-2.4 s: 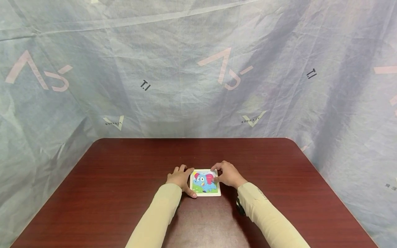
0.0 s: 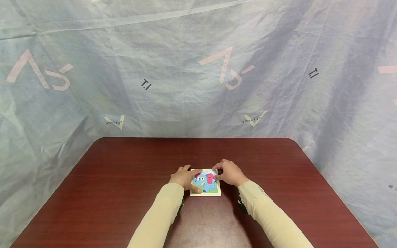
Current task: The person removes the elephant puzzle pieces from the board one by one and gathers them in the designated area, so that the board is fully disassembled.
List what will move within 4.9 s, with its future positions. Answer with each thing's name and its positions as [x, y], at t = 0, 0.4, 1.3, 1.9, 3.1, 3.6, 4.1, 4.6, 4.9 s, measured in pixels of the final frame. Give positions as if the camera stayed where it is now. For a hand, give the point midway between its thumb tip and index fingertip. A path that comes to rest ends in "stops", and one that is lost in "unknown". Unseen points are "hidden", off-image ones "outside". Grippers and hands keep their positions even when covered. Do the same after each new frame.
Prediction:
pink and white corner puzzle piece: [212, 174] [211, 174] [210, 174] [209, 173] [216, 168] [223, 170] [226, 173] stops
right hand: [216, 175] [214, 175] [214, 175] [213, 175] [219, 169] [227, 171] [230, 173] stops

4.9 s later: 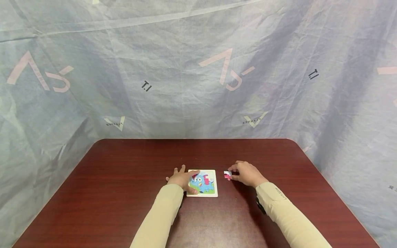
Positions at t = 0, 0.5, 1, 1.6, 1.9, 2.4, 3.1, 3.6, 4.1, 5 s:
right hand: [232, 175] [226, 175] [221, 177] [215, 181] [214, 182] [214, 183] [214, 182] [215, 181] [217, 178] [213, 180]

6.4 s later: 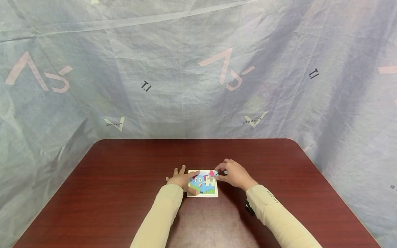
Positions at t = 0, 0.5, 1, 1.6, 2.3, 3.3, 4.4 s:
pink and blue edge puzzle piece: [213, 174] [222, 172] [231, 171] [238, 172] [243, 173] stops
right hand: [218, 175] [227, 174] [236, 172] [243, 173] [248, 174] [245, 175] [231, 179]

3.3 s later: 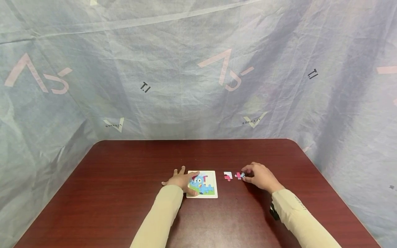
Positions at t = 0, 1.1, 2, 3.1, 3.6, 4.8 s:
right hand: [245, 176] [230, 180] [218, 182] [213, 189] stops

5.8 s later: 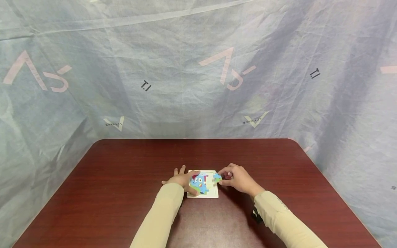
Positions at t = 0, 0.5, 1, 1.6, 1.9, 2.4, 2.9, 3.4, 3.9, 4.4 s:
blue and green corner puzzle piece: [217, 178] [228, 175] [235, 173] [244, 173] [248, 172] [253, 173] stops
right hand: [221, 179] [231, 176] [239, 174] [247, 173] [252, 173] [257, 175] [258, 176] [259, 177] [252, 175] [245, 175]

